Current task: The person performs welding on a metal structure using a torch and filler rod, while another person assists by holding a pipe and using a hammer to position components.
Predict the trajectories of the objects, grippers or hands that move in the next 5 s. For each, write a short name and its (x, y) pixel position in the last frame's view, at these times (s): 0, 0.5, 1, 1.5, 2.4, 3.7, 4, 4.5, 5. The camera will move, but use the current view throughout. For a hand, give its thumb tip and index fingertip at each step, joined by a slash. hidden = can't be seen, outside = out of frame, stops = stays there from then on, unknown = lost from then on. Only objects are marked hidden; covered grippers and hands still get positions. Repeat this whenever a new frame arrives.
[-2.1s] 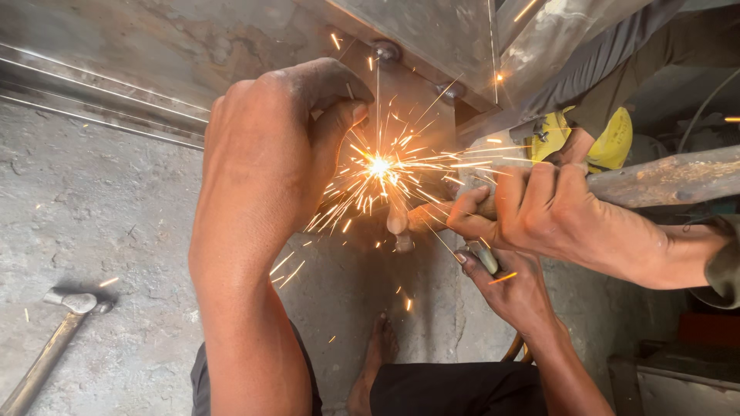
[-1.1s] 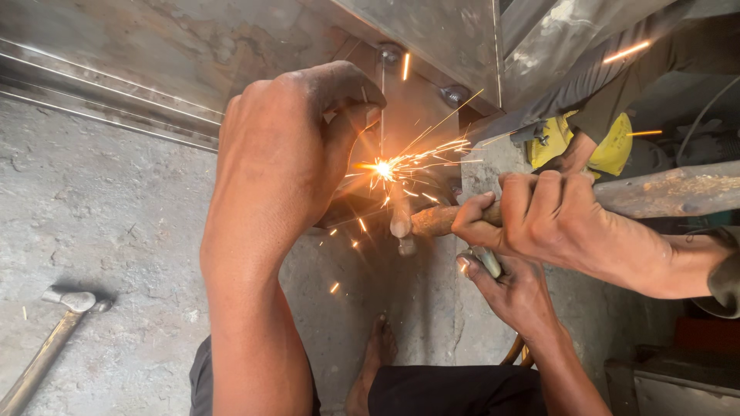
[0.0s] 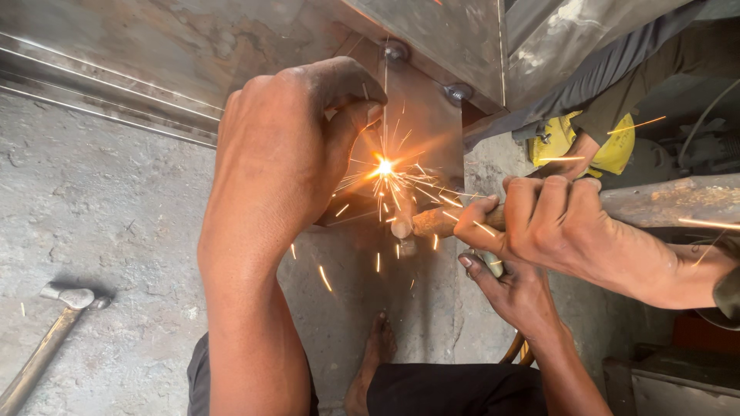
gas welding torch: (482, 253) (482, 255) (483, 254) (478, 244) (478, 243) (477, 242) (477, 242) (476, 243) (541, 252)
thin metal filler rod: (385, 118) (382, 118) (381, 117) (379, 117) (378, 119) (379, 127) (381, 125) (423, 142) (470, 161)
left hand: (376, 103)/(370, 96) (371, 107)/(369, 97) (363, 106)/(367, 92) (360, 106)/(362, 97) (357, 103)/(346, 94) (360, 112)/(367, 99) (355, 105)/(366, 95) (352, 61)/(341, 64) (382, 180)/(395, 168)
right hand: (464, 267)/(463, 228) (465, 269)/(464, 232) (469, 266)/(479, 253) (465, 264)/(473, 254) (464, 263)/(473, 250) (463, 263)/(472, 246) (463, 263)/(471, 248) (465, 264)/(473, 240) (522, 268)/(528, 258)

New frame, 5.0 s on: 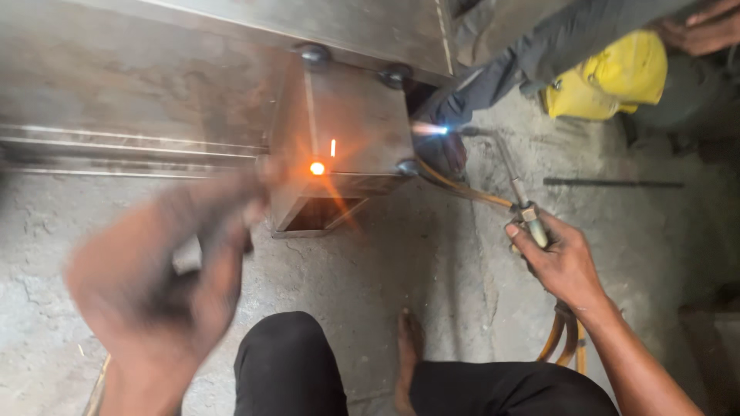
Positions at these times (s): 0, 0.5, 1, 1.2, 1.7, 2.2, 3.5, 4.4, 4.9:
gas welding torch: (526, 210) (448, 241) (436, 229) (435, 232) (434, 236) (444, 235) (429, 239) stops
thin metal filler rod: (333, 154) (421, 218) (442, 222) (418, 209) (409, 204) (422, 202) (426, 208) stops
left hand: (242, 195)/(253, 180) (392, 275)/(414, 234) (436, 268)/(451, 253) (403, 263)/(426, 231) (402, 254)/(424, 229) (411, 249)/(431, 224) stops
right hand: (508, 231)/(516, 219) (443, 258)/(446, 257) (433, 245)/(433, 244) (433, 248)/(434, 247) (432, 251)/(432, 247) (442, 259)/(441, 244) (429, 255)/(428, 246) stops

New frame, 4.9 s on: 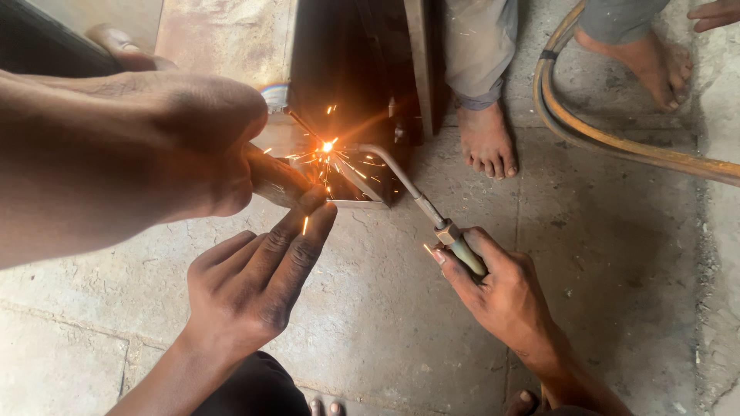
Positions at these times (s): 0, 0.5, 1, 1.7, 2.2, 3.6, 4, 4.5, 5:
left hand: (301, 235)/(326, 199) (299, 232)/(327, 196) (289, 236)/(328, 196) (293, 229)/(332, 203) (299, 220)/(328, 198) (311, 216)/(334, 202) (319, 220)/(333, 206) stops

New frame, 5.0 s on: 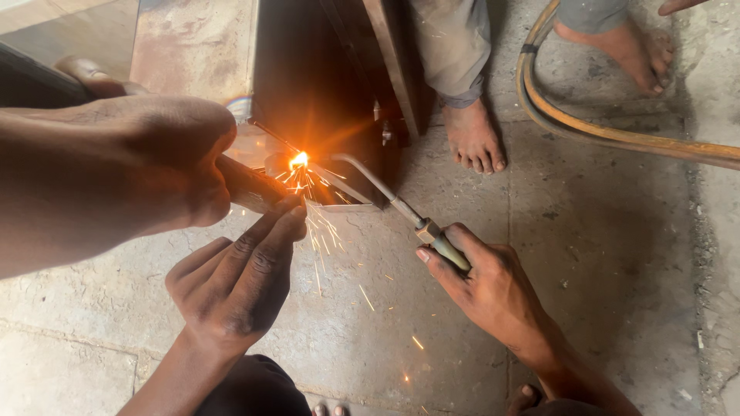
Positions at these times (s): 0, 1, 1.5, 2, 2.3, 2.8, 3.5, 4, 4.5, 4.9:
left hand: (291, 221)/(298, 205) (290, 218)/(298, 200) (292, 215)/(303, 200) (293, 216)/(302, 200) (297, 216)/(303, 198) (299, 218)/(305, 198) (299, 218)/(311, 195) stops

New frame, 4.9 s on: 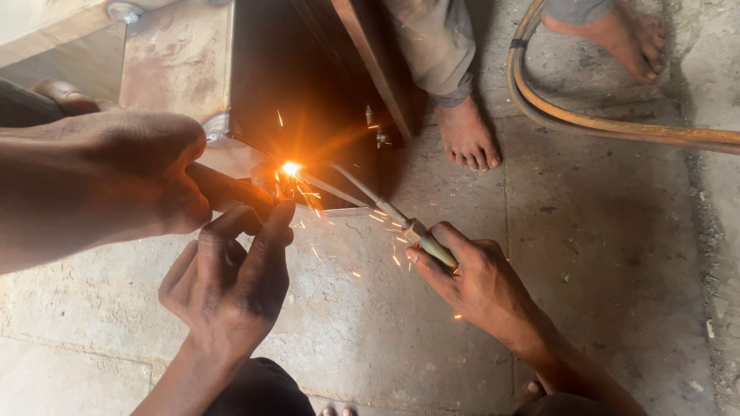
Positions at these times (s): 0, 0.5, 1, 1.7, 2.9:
thin metal filler rod: (289, 187) (286, 187) (285, 186) (285, 186) (316, 246)
left hand: (275, 220)/(285, 202) (274, 217)/(283, 200) (277, 219)/(283, 201) (274, 216)/(285, 198) (295, 259)/(295, 257)

